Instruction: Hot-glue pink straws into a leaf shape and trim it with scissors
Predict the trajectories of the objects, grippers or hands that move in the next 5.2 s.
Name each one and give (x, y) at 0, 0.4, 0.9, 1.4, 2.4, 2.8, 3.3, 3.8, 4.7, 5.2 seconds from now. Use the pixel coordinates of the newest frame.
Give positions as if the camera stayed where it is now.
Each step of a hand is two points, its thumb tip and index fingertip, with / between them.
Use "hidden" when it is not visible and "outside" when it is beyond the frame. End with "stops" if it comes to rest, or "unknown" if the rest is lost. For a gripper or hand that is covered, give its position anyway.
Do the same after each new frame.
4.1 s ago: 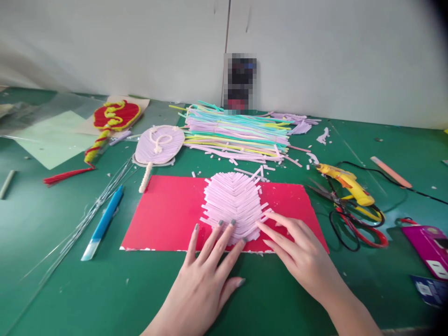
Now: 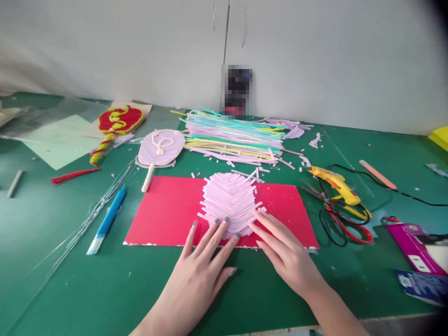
yellow hot glue gun: (335, 182) (335, 182) (335, 182) (335, 182) (335, 182) (335, 182) (332, 179) (319, 189) (282, 216) (274, 214)
left hand: (229, 264)/(237, 239) (234, 229)/(234, 233) (232, 229)/(231, 233) (229, 226)/(227, 234) (229, 225)/(229, 233) (228, 225)/(231, 229) (227, 226)/(231, 231) (224, 226)/(228, 230) (227, 225)/(227, 231) (223, 224)/(227, 230)
right hand: (263, 242)/(249, 224) (258, 230)/(250, 228) (248, 227)/(245, 227) (243, 227)/(247, 227) (254, 222)/(252, 224) (302, 195)/(296, 195) (330, 180)/(336, 177) unknown

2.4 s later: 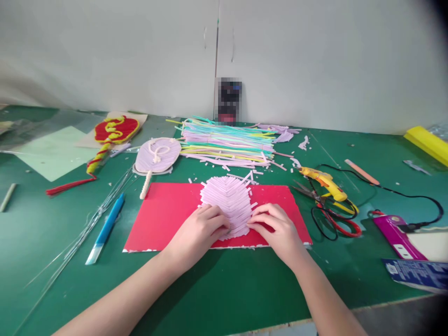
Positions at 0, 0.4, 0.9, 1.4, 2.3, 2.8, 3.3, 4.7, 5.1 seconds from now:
yellow hot glue gun: (324, 181) (324, 181) (321, 178) (310, 188) (277, 215) (270, 213) (270, 214) (284, 214) (286, 215)
right hand: (251, 223)/(249, 224) (294, 194)/(289, 194) (320, 179)/(325, 176) unknown

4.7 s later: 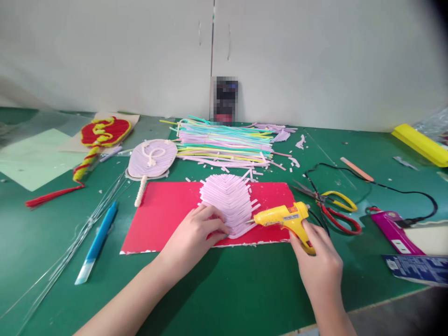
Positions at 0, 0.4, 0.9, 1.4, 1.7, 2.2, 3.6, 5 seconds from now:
yellow hot glue gun: (288, 217) (290, 217) (293, 216) (323, 194) (316, 195) stops
right hand: (295, 233)/(297, 218) (296, 233)/(300, 219) (299, 233)/(303, 219) (317, 205)/(327, 200) (313, 206)/(323, 195) (258, 217)/(251, 219) (260, 216)/(251, 218) (241, 257)/(236, 228)

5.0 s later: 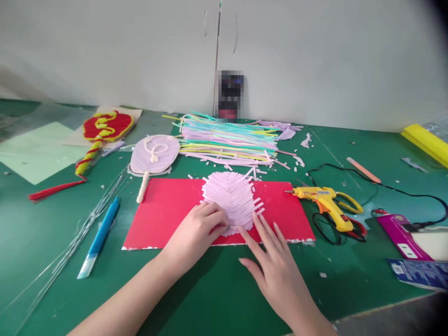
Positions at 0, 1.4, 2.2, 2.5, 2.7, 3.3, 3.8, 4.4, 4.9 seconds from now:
pink leaf shape made of straws: (229, 202) (229, 201) (229, 201) (229, 202) (229, 202) (229, 201) (228, 203) (241, 203) (271, 190)
left hand: (226, 224)/(226, 232) (225, 223)/(225, 231) (226, 223)/(225, 231) (226, 223)/(225, 231) (225, 222)/(226, 231) (221, 216)/(228, 215) (196, 200)/(203, 190) (209, 206)/(211, 198) (188, 188)/(195, 188)
right hand: (243, 257)/(239, 228) (246, 255)/(243, 227) (245, 256)/(240, 227) (243, 257)/(239, 228) (245, 255)/(248, 223) (263, 244)/(267, 218) (261, 230)/(255, 219) (257, 210)/(265, 198) (291, 198)/(307, 168)

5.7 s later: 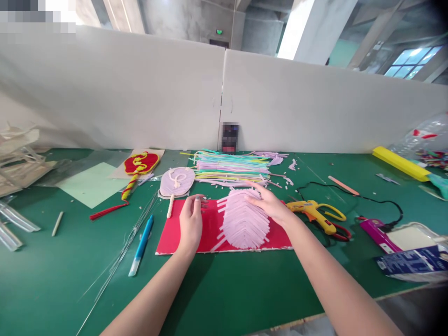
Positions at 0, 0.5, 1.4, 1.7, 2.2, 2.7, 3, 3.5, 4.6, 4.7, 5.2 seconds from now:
pink leaf shape made of straws: (246, 219) (240, 235) (243, 235) stops
yellow hot glue gun: (309, 207) (309, 207) (311, 205) (302, 191) (281, 183) (277, 192) (270, 196) (264, 197) stops
left hand: (199, 197)/(204, 198) (205, 204)/(209, 199) (230, 221)/(233, 208) (258, 245)/(255, 224) (253, 221)/(256, 224) (253, 208)/(255, 210) (248, 202)/(251, 200) (247, 212)/(250, 206) (245, 232)/(244, 220) (245, 232)/(243, 220) (252, 224)/(259, 220)
right hand: (247, 196)/(245, 181) (261, 203)/(259, 195) (308, 210)/(317, 208) (298, 200)/(309, 195) (278, 195)/(287, 187) (279, 203)/(283, 196) (273, 204)/(274, 199) (269, 206)/(269, 199) stops

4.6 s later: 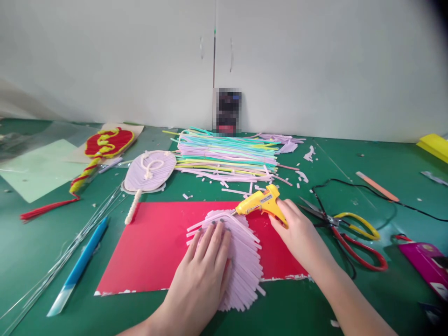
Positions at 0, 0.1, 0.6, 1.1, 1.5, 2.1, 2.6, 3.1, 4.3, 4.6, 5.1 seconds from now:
yellow hot glue gun: (263, 201) (263, 201) (263, 200) (264, 201) (263, 200) (267, 201) (268, 201) (271, 202) (275, 203) (272, 203) (276, 204)
left hand: (229, 259)/(231, 235) (229, 259)/(231, 235) (241, 248)/(254, 238) (248, 239)/(256, 231) (247, 236)/(256, 229) (247, 236)/(256, 228) (249, 237)/(257, 228) (249, 236)/(257, 228) (245, 248)/(252, 244) stops
right hand: (273, 215)/(269, 203) (272, 215)/(269, 203) (273, 214)/(269, 202) (273, 215)/(269, 204) (272, 214)/(269, 203) (277, 215)/(273, 206) (277, 216)/(275, 205) (280, 217)/(278, 205) (286, 215)/(280, 205) (284, 215)/(278, 206) (289, 217)/(284, 206)

